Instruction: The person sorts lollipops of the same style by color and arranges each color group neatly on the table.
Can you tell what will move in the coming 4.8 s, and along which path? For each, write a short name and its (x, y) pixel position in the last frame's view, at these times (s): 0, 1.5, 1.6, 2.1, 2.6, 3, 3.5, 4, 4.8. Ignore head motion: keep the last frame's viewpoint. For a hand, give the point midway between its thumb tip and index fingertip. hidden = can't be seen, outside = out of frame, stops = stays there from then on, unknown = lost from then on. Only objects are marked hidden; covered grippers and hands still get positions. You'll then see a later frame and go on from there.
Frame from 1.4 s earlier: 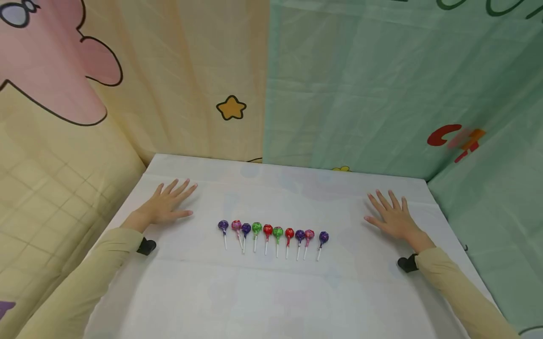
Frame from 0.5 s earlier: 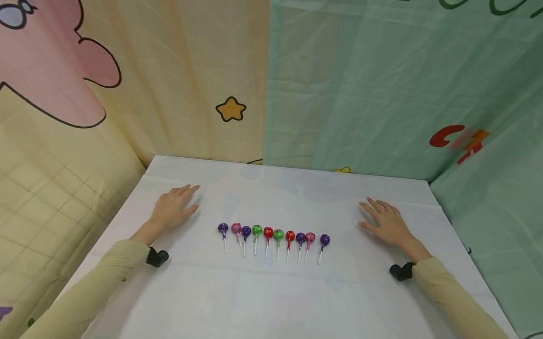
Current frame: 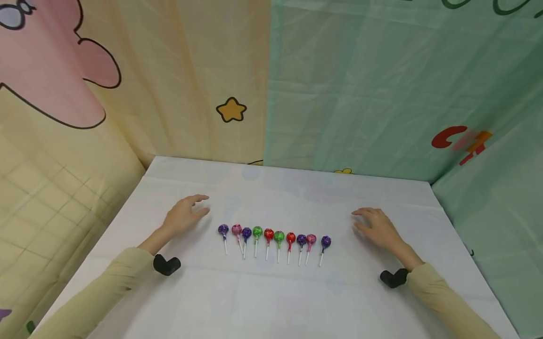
purple lollipop: (223, 231) (224, 231) (224, 230) (224, 230) (224, 229) (224, 229) (224, 230) (222, 229) (235, 202)
purple lollipop: (326, 243) (325, 242) (325, 243) (326, 241) (327, 241) (328, 242) (328, 242) (328, 241) (324, 213)
left hand: (205, 204) (227, 228) (226, 228) (224, 229) (224, 229) (224, 229) (224, 229) (222, 228) (234, 201)
right hand: (353, 220) (322, 238) (321, 238) (322, 242) (324, 243) (325, 244) (326, 243) (326, 242) (320, 214)

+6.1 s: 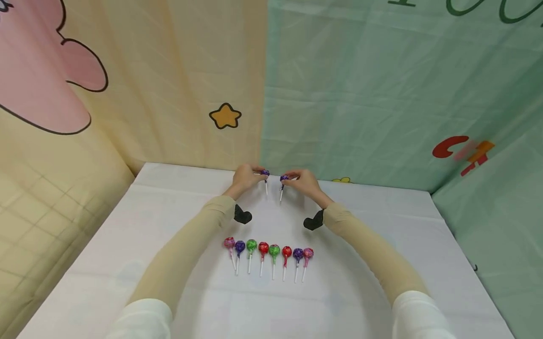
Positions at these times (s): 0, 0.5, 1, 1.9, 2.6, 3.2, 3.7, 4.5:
left hand: (263, 173) (268, 176) (268, 179) (264, 177) (253, 193) (240, 218) (233, 233) (234, 239)
right hand: (281, 179) (277, 176) (275, 179) (281, 180) (294, 195) (299, 227) (304, 245) (300, 248)

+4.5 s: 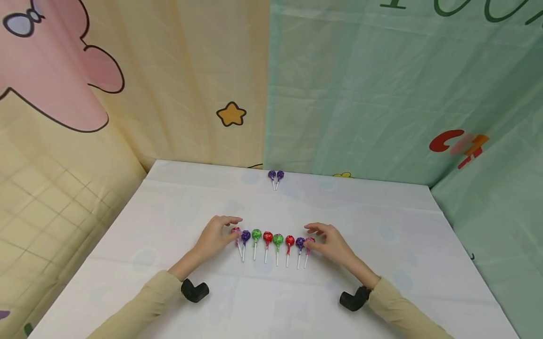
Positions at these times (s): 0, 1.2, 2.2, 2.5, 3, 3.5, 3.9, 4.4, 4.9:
purple lollipop: (245, 237) (246, 237) (246, 237) (246, 236) (247, 236) (247, 234) (247, 234) (247, 234) (247, 225)
left hand: (240, 229) (245, 235) (247, 237) (247, 238) (248, 236) (248, 236) (249, 236) (248, 236) (248, 225)

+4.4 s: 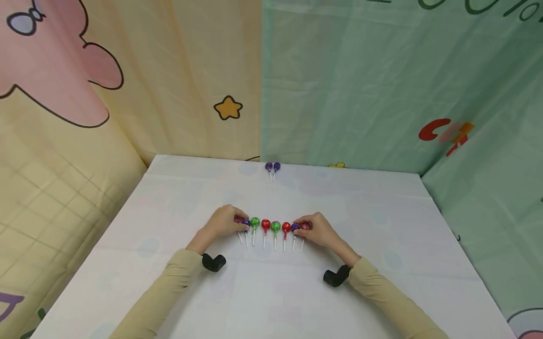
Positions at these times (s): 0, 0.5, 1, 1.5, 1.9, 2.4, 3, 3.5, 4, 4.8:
purple lollipop: (246, 223) (246, 215) (255, 205) (266, 201) (272, 193) (275, 183) (280, 175) (285, 168) (289, 167) (291, 168)
purple lollipop: (295, 228) (297, 225) (298, 219) (295, 210) (294, 203) (294, 189) (296, 179) (299, 170) stops
left hand: (246, 225) (247, 215) (255, 206) (267, 201) (272, 193) (274, 183) (279, 175) (284, 167) (289, 167) (292, 169)
right hand: (292, 229) (294, 226) (295, 220) (293, 211) (291, 203) (291, 190) (294, 180) (296, 171) stops

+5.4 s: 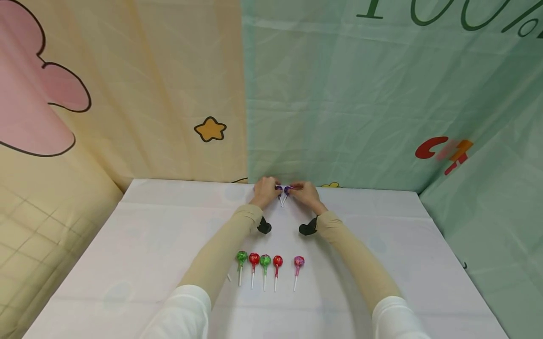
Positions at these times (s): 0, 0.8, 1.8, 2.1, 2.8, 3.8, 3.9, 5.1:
left hand: (280, 188) (273, 181) (261, 194) (249, 203) (227, 232) (217, 251) stops
right hand: (287, 189) (294, 188) (299, 198) (300, 207) (302, 239) (301, 263) (299, 263) (295, 262)

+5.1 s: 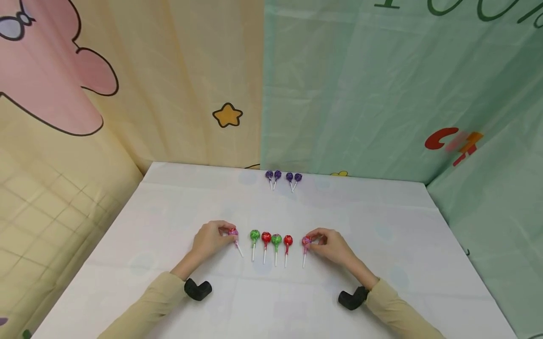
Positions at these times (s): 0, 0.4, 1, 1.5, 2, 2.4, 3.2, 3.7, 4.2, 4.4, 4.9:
pink lollipop: (233, 234) (233, 235) (233, 234) (233, 234) (234, 232) (239, 226) (253, 219) (262, 207) (267, 198) (268, 194) (270, 190)
pink lollipop: (306, 242) (306, 242) (306, 242) (306, 241) (306, 240) (304, 236) (295, 227) (287, 211) (282, 201) (280, 197) (280, 190)
left hand: (233, 234) (234, 234) (233, 234) (233, 233) (233, 231) (239, 226) (254, 220) (263, 207) (267, 196) (267, 192) (268, 189)
right hand: (305, 244) (305, 243) (305, 243) (305, 243) (305, 241) (304, 236) (292, 227) (284, 211) (279, 200) (278, 197) (278, 190)

